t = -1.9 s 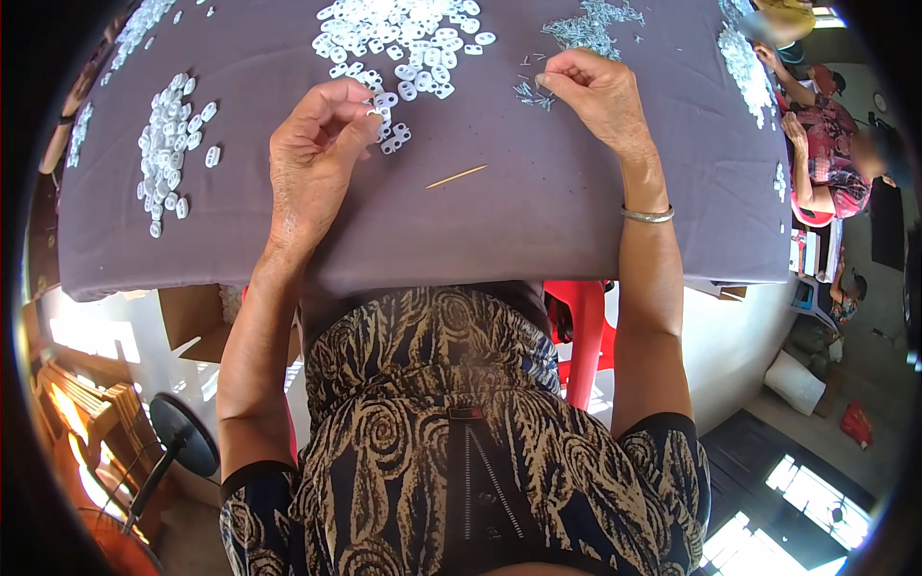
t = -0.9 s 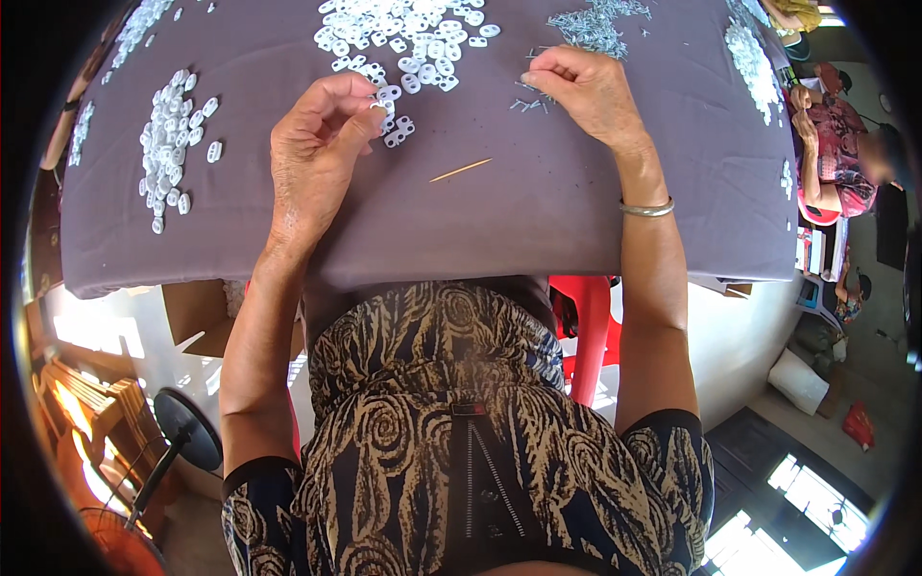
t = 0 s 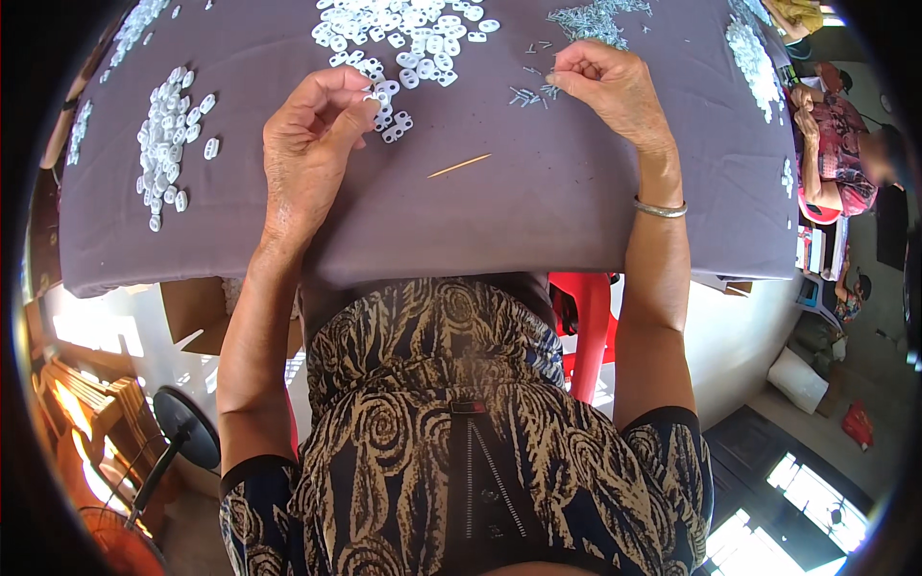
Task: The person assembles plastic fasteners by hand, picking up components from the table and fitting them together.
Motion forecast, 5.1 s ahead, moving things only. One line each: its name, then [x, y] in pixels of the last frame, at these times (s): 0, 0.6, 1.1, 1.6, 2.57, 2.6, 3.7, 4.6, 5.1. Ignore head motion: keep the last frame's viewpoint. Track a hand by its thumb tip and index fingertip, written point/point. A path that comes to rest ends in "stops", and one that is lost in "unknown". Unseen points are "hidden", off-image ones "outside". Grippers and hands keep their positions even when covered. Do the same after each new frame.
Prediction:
right hand: [554, 74]/[561, 74] [541, 76]/[550, 78] [538, 86]/[541, 84] [540, 74]/[546, 71] [537, 81]/[541, 78] [537, 81]/[541, 78] [537, 82]/[540, 82] [543, 69]/[543, 66] [512, 83]/[519, 78]

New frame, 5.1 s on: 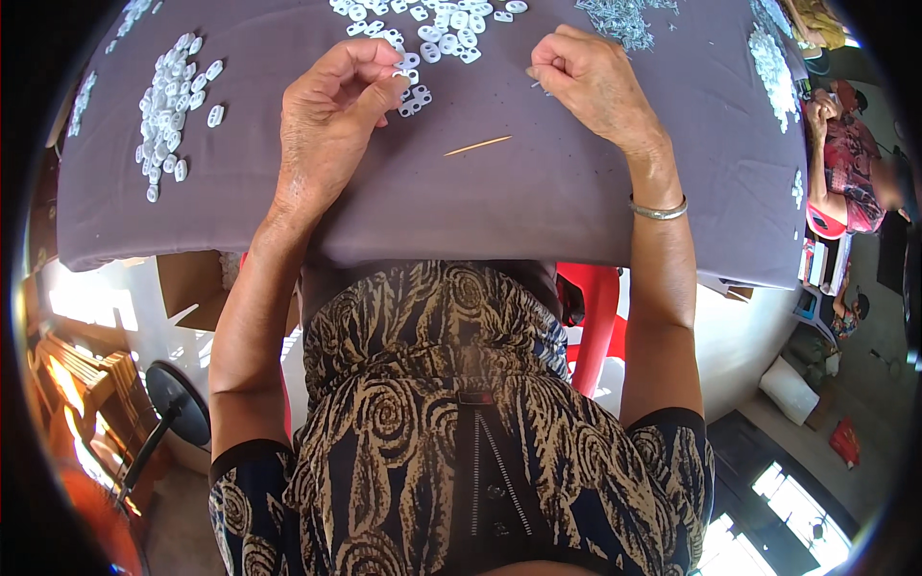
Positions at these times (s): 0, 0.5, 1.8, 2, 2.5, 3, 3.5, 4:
white plastic fastener insert: [401, 75] [428, 87] [431, 87] [430, 90] [427, 91] [370, 54] [375, 58] [407, 75]
white oval fastener shell: hidden hidden hidden hidden hidden hidden [435, 51] [445, 69]
small metal spring: hidden [502, 44] [426, 72] [423, 78] [415, 81] hidden hidden hidden
left hand: [400, 80]/[398, 58] [423, 93]/[415, 58] [417, 91]/[412, 54] [419, 92]/[412, 56] [421, 91]/[411, 64] [358, 62]/[355, 32] [369, 63]/[359, 36] [397, 78]/[391, 50]
right hand: [536, 68]/[543, 63] [508, 34]/[496, 41] [427, 65]/[425, 65] [425, 70]/[430, 71] [422, 75]/[436, 75] [448, 65]/[447, 58] [440, 55]/[431, 39] [454, 71]/[440, 53]

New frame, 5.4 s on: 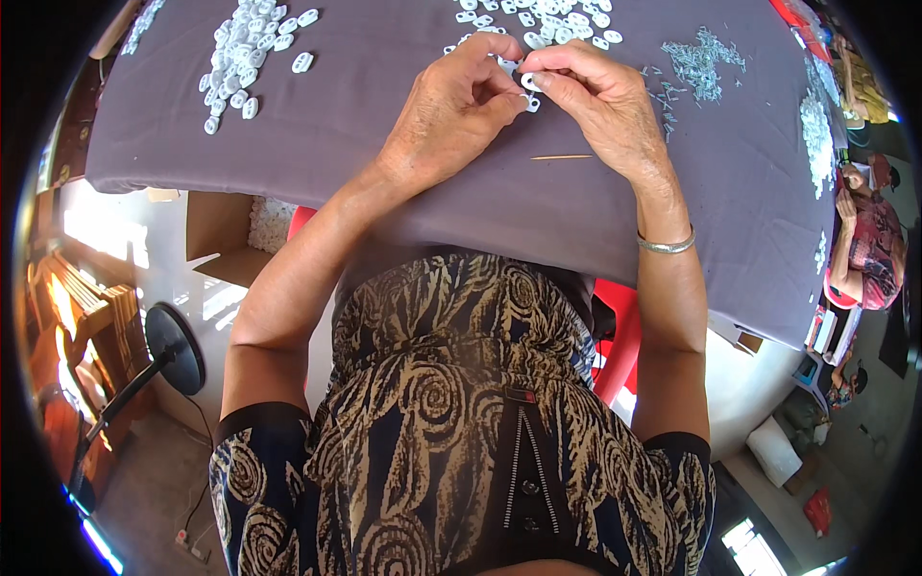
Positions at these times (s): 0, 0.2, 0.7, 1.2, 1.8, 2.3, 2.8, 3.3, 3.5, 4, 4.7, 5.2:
white plastic fastener insert: [530, 102] [527, 101] [529, 92] [528, 94] [529, 108] [527, 103] [525, 98] [327, 33] [281, 59] stops
white oval fastener shell: [532, 81] [526, 88] [531, 82] [528, 85] [529, 106] [527, 102] [525, 97] [327, 33] [281, 59] stops
white plastic fastener insert: hidden hidden hidden hidden hidden hidden hidden hidden hidden hidden [489, 67] [524, 104]
left hand: [518, 100]/[517, 63] [518, 99]/[514, 61] [521, 93]/[514, 59] [520, 82]/[514, 51] [525, 94]/[540, 59] [517, 89]/[532, 59] [514, 72]/[531, 55] [315, 30]/[320, 18] [268, 35]/[265, 27] [463, 54]/[463, 37] [482, 68]/[485, 53] [523, 107]/[527, 57]
right hand: [541, 77]/[527, 68] [534, 84]/[523, 74] [527, 106]/[520, 71] [519, 107]/[515, 68] [504, 116]/[541, 109] [503, 107]/[530, 107] [507, 103]/[532, 95] [546, 71]/[553, 66] [559, 63]/[562, 57] [513, 78]/[516, 59] [530, 95]/[539, 88] [526, 85]/[523, 58]

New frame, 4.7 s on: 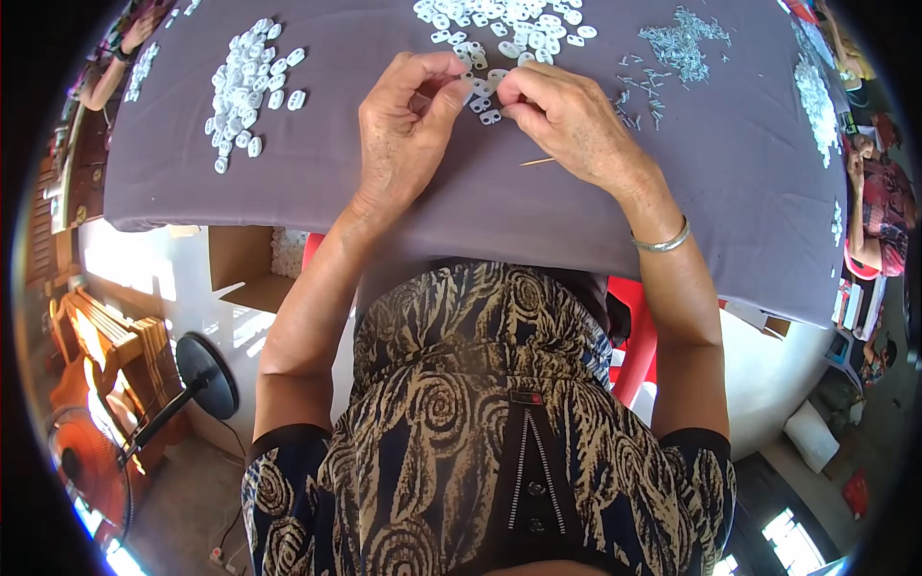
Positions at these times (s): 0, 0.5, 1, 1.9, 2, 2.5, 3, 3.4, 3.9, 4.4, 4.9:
white plastic fastener insert: [468, 82] [505, 112] [483, 86] [479, 102] [479, 98] [494, 105] [498, 107] [502, 109] [506, 101] [502, 100] [490, 91]
left hand: [462, 84]/[462, 69] [505, 116]/[500, 67] [486, 94]/[483, 86] [473, 105]/[478, 96] [471, 101]/[476, 93] [491, 106]/[492, 100] [494, 110]/[496, 104] [500, 110]/[499, 103] [501, 106]/[496, 80] [498, 104]/[487, 72] [484, 93]/[468, 59]
right hand: [513, 103]/[521, 95] [505, 94]/[499, 68] [509, 88]/[498, 85] [501, 104]/[496, 104] [512, 94]/[510, 92] [645, 122]/[651, 123] [650, 126]/[651, 128] [636, 105]/[629, 99] [512, 83]/[509, 84] [509, 86]/[505, 83] [513, 66]/[508, 69]

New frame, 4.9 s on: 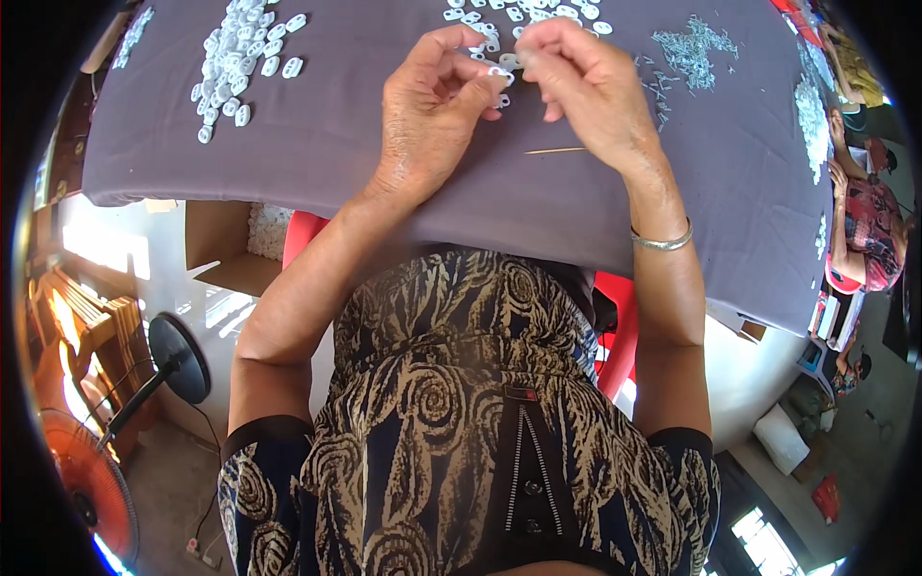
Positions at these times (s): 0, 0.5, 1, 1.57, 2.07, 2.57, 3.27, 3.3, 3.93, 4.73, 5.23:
white plastic fastener insert: [500, 75] [446, 43] [444, 39] [475, 55] [470, 55] [472, 55] [474, 58] [474, 59] [503, 79] [508, 86] [509, 87]
white oval fastener shell: hidden [511, 62] [507, 58] [523, 53] [538, 83] [547, 74] [553, 91] [552, 90] [522, 51] [517, 60] [517, 61]
left hand: [494, 77]/[481, 40] [441, 45]/[436, 20] [436, 44]/[431, 21] [468, 60]/[466, 30] [462, 59]/[461, 32] [465, 60]/[462, 33] [465, 62]/[464, 35] [467, 62]/[466, 35] [497, 81]/[487, 50] [503, 89]/[494, 57] [506, 90]/[497, 57]
right hand: [528, 53]/[521, 55] [533, 51]/[529, 38] [495, 69]/[493, 53] [529, 46]/[518, 42] [551, 89]/[542, 81] [549, 77]/[549, 71] [567, 82]/[580, 76] [564, 83]/[575, 77] [528, 55]/[525, 49] [527, 59]/[516, 48] [528, 58]/[517, 48]

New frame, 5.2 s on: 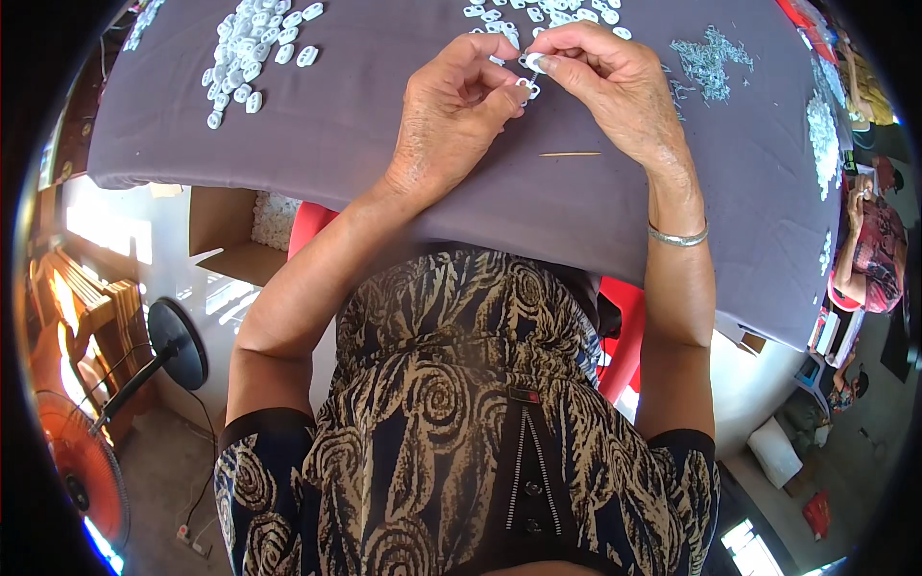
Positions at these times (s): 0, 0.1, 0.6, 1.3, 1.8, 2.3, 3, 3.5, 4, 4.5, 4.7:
white plastic fastener insert: [527, 88] [528, 88] [526, 88] [527, 88] [525, 83] [519, 82] [532, 75] [520, 65] [528, 69] stops
left hand: [524, 91]/[516, 57] [523, 91]/[516, 58] [522, 91]/[513, 58] [520, 89]/[518, 54] [518, 86]/[516, 50] [516, 82]/[514, 50] [510, 71]/[514, 52] [505, 62]/[500, 40] [504, 65]/[494, 40] [508, 67]/[495, 41] [511, 69]/[495, 41]
right hand: [548, 60]/[536, 50] [549, 59]/[538, 48] [553, 66]/[547, 56] [545, 59]/[545, 53] [542, 61]/[541, 55] [538, 70]/[533, 69] [534, 81]/[527, 52] [523, 80]/[513, 41] [533, 83]/[520, 36] [545, 60]/[525, 34] [544, 56]/[528, 37]

